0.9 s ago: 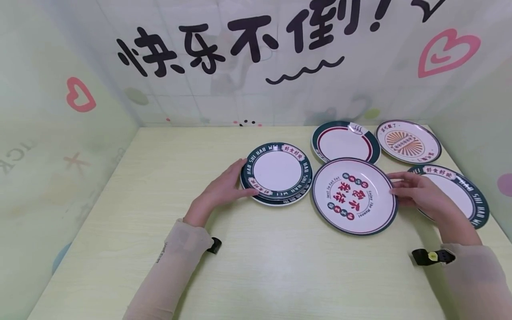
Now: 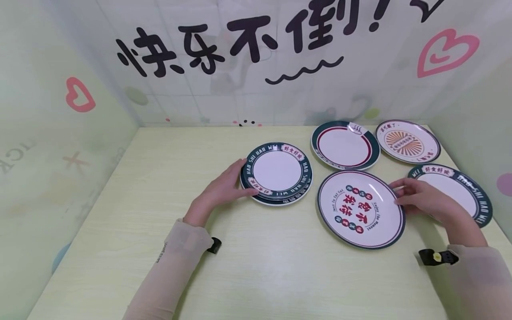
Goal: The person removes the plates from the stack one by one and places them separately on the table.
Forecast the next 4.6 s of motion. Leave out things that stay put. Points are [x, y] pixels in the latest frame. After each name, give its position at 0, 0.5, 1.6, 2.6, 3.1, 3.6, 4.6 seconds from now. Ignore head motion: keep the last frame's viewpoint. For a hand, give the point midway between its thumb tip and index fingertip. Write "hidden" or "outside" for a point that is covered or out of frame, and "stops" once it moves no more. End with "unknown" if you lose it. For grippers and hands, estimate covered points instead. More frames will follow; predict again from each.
right hand: [383, 194] [386, 191] [367, 159] [308, 160] [298, 169] stops

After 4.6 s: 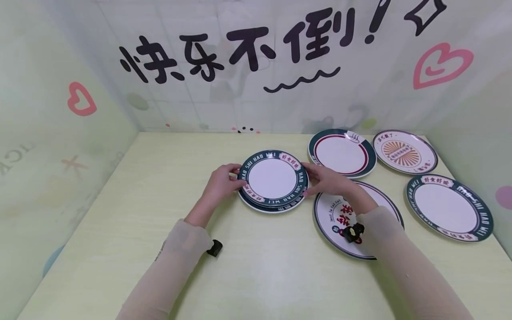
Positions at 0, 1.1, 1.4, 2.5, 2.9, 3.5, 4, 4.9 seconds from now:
small plate with green lettered rim: [273, 178] [269, 178] [267, 178] [247, 164] [241, 159] [231, 154] [221, 151] [219, 153]
left hand: [237, 174] [231, 173] [230, 172] [210, 162] [203, 159] [194, 157] [187, 155] [186, 158]

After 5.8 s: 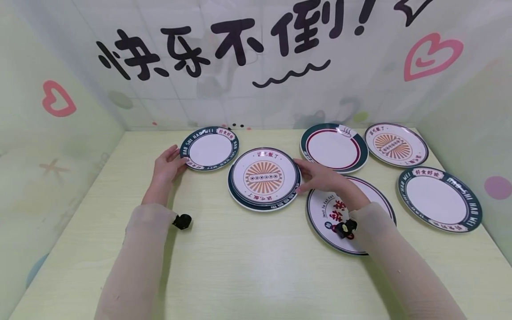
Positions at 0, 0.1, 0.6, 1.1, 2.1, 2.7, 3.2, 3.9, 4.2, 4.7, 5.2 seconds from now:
left hand: [175, 151] [175, 151] [175, 149] [178, 150] [192, 155] [204, 161] [211, 163] [220, 167] [223, 168] [227, 168] [228, 171]

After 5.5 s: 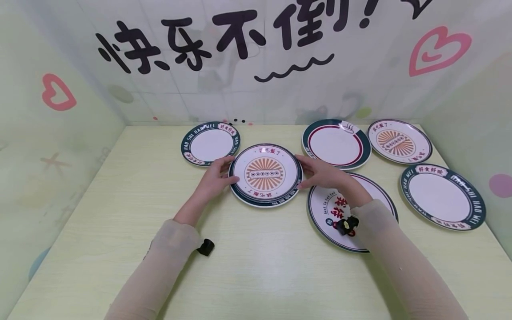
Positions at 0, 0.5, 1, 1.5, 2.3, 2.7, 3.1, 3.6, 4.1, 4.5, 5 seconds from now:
white plate with orange sunburst: [265, 172] [262, 175] [262, 175] [258, 177] [254, 178] [254, 178] [253, 178] [251, 178] [244, 176] [235, 172] [219, 168]
left hand: [228, 167] [226, 168] [225, 169] [222, 168] [218, 169] [218, 169] [216, 169] [214, 168] [207, 165] [197, 164] [180, 161]

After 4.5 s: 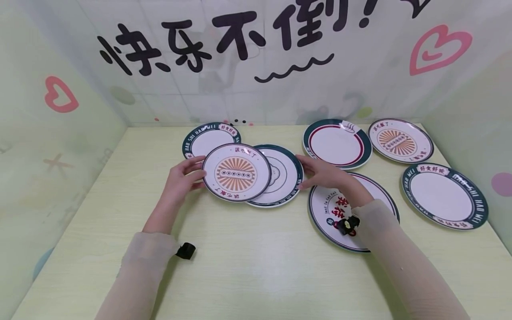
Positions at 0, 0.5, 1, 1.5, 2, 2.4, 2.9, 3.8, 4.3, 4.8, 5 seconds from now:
white plate with orange sunburst: [236, 172] [220, 168] [197, 163] [174, 158] [157, 154] [150, 153] [148, 154] [152, 151] stops
left hand: [198, 164] [181, 162] [157, 161] [135, 162] [121, 163] [116, 163] [116, 165] [119, 162] [121, 156] [132, 151] [139, 151]

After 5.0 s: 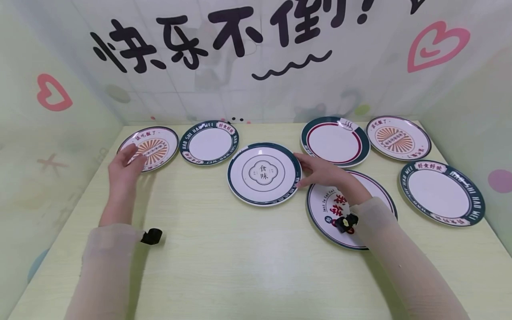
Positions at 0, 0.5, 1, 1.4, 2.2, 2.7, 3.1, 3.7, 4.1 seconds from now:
left hand: [134, 150] [148, 149] [161, 152] [170, 154] [187, 158] [202, 162] [210, 164] [221, 169] [224, 172]

